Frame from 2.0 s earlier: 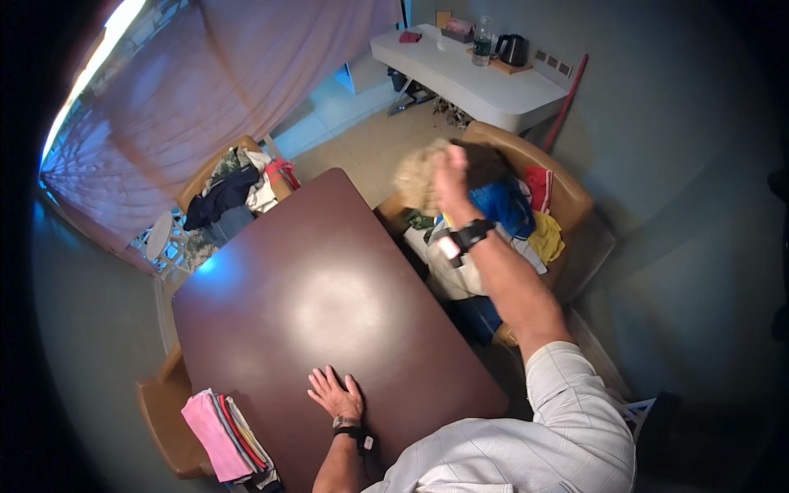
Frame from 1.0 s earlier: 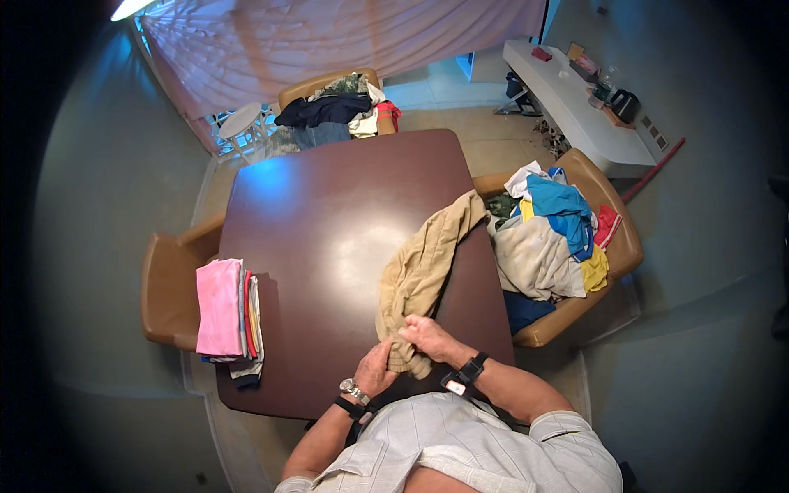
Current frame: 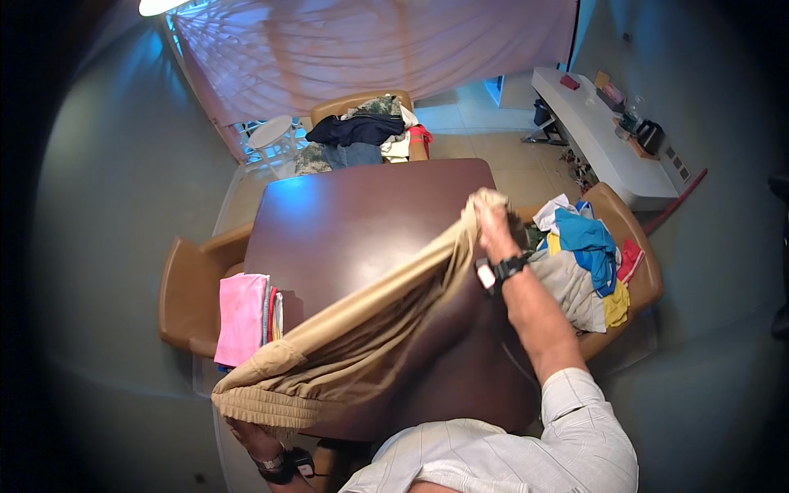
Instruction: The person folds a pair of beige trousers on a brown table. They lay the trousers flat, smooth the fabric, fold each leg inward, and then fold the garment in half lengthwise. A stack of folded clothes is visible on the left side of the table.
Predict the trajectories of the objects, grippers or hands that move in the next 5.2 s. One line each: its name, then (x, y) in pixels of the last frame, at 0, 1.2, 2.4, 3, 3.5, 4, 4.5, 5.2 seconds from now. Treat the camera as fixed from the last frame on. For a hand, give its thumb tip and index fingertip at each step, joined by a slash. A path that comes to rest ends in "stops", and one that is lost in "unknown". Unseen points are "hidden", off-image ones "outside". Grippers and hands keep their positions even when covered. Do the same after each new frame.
beige trousers: (357, 333) (412, 277) (412, 313) (407, 299) (407, 303) (402, 303) (399, 296) (404, 297)
left hand: (233, 413)/(231, 383) (363, 407)/(361, 399) (377, 358)/(361, 333) (415, 365)/(409, 341) (417, 373)/(413, 348) (422, 391)/(420, 365) (420, 382)/(416, 357) (397, 320)/(385, 289)
right hand: (475, 195)/(470, 196) (450, 358)/(448, 349) (463, 345)/(465, 322) (448, 247)/(451, 226) (390, 242)/(392, 224) (367, 209)/(371, 192) (376, 203)/(376, 184) (356, 216)/(360, 198)

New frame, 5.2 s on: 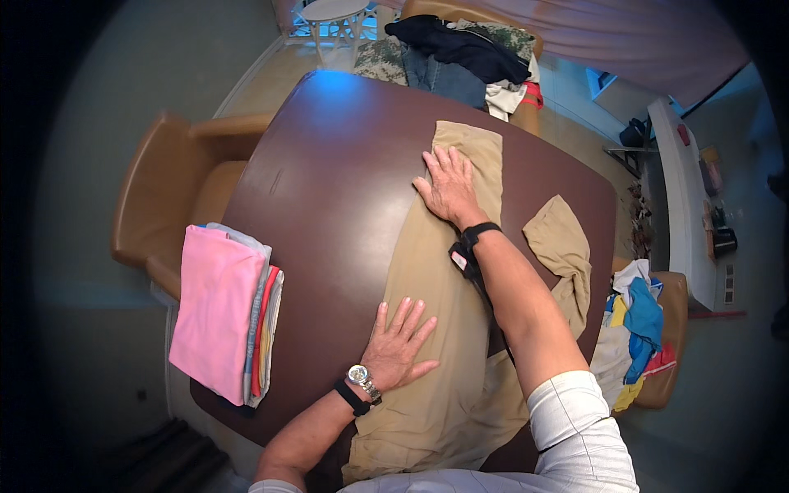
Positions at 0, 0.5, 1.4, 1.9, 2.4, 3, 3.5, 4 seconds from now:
beige trousers: (454, 339) (456, 353) (457, 376) (458, 374) (457, 375) (465, 376) (460, 391) (454, 369)
left hand: (433, 364)/(431, 320) (419, 364)/(421, 325) (372, 458)/(355, 438) (367, 453)/(352, 435) (365, 441)/(361, 426) (354, 426)/(351, 415) (380, 435)/(383, 426) (416, 412)/(405, 376)
right hand: (415, 181)/(427, 155) (511, 341)/(518, 322) (465, 468)/(476, 454) (462, 449)/(466, 443) (456, 460)/(457, 455) (476, 460)/(478, 459) (484, 460)/(491, 456) (467, 429)/(483, 406)

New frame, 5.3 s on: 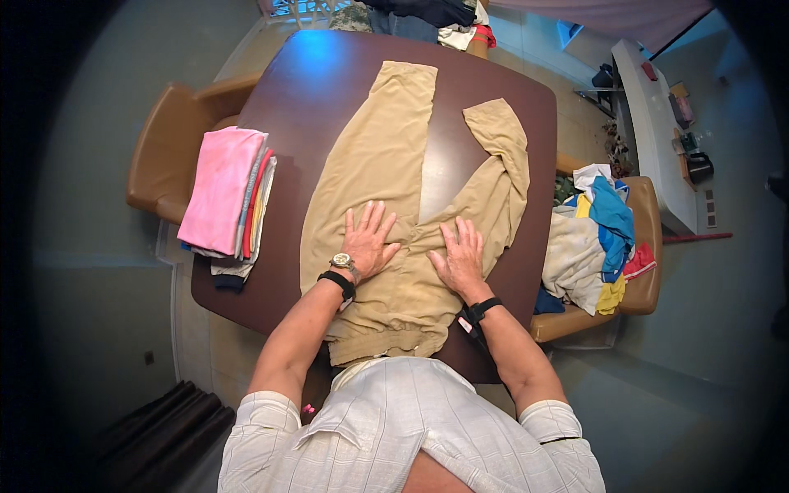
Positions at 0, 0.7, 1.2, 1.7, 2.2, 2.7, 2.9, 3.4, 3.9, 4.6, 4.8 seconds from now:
left hand: (395, 245)/(391, 214) (417, 339)/(419, 323) (392, 349)/(404, 328) (395, 354)/(408, 333) (400, 354)/(412, 335) (394, 356)/(406, 335) (393, 356)/(404, 334) (394, 356)/(405, 335) (399, 353)/(409, 334) (418, 347)/(407, 330) (423, 344)/(414, 328)
right hand: (432, 254)/(443, 224) (483, 250)/(498, 223) (541, 255)/(550, 240) (527, 357)/(533, 351) (503, 299)/(518, 282) (496, 298)/(511, 281) unknown

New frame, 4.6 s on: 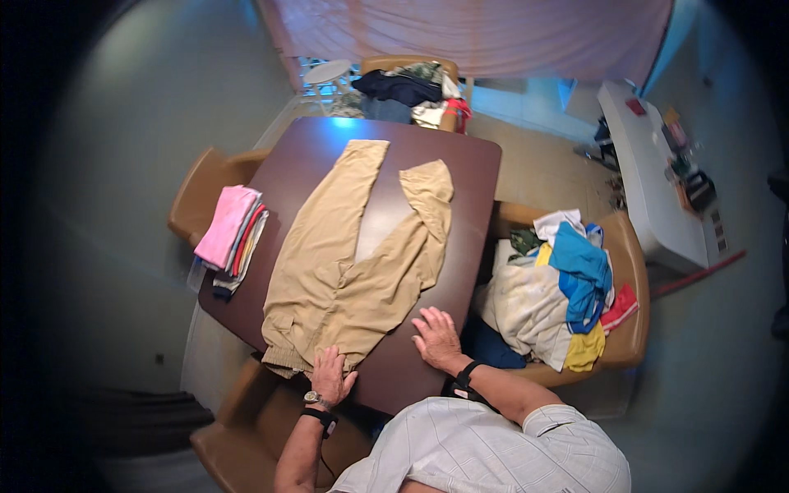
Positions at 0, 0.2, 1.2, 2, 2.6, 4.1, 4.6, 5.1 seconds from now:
left hand: (354, 375)/(344, 357) (359, 373)/(350, 356) (355, 373)/(353, 366) (361, 382)/(359, 376) (358, 384)/(355, 380) (406, 325)/(384, 303) (418, 324)/(397, 300) (420, 315)/(399, 291)
right hand: (415, 340)/(415, 320) (428, 314)/(428, 297) (425, 158)/(429, 156) (472, 208)/(466, 193) (460, 153)/(464, 152) (416, 204)/(413, 182) (441, 235)/(440, 210) (455, 190)/(457, 169)

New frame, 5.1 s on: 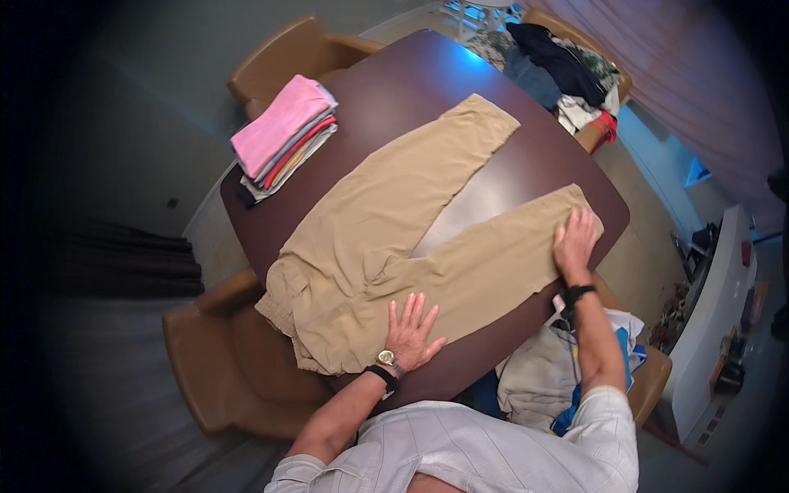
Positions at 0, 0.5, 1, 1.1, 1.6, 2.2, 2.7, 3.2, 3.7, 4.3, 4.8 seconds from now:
beige trousers: (401, 261) (386, 255) (388, 256) (384, 250) (400, 267) (399, 272) (402, 266) stops
left hand: (441, 340)/(435, 307) (367, 312)/(354, 289) (378, 292)/(359, 266) (373, 280)/(353, 254) (362, 298)/(340, 268) (369, 305)/(348, 274) (369, 310)/(347, 279) (365, 289)/(348, 262) (380, 269)/(372, 239) (364, 215)/(350, 194) (354, 220)/(350, 217)
right hand: (558, 227)/(575, 207) (400, 274)/(401, 262) (392, 232)/(396, 210) (385, 231)/(389, 206) (477, 147)/(492, 128) (365, 227)/(364, 203) (457, 131)/(468, 112) (463, 148)/(463, 133) (470, 138)/(467, 119) (465, 147)/(471, 118) (464, 148)/(472, 118)

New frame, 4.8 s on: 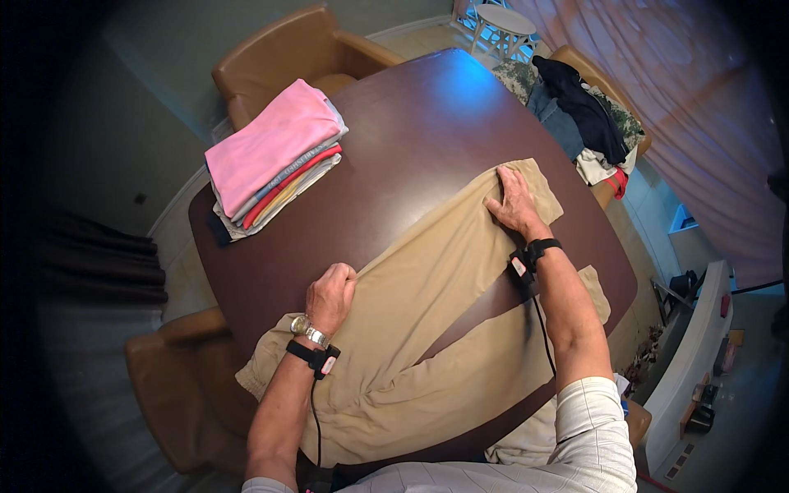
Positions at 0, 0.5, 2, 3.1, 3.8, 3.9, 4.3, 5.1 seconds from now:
beige trousers: (417, 339) (414, 338) (412, 345) (419, 334) (411, 332) (407, 334) (407, 334) (390, 340)
left hand: (356, 282)/(351, 278) (338, 269)/(331, 270) (349, 300)/(344, 299) (317, 276)/(312, 279) (313, 266)/(305, 267) (306, 268)/(299, 270) (358, 348)/(357, 345) (255, 362)/(241, 356)

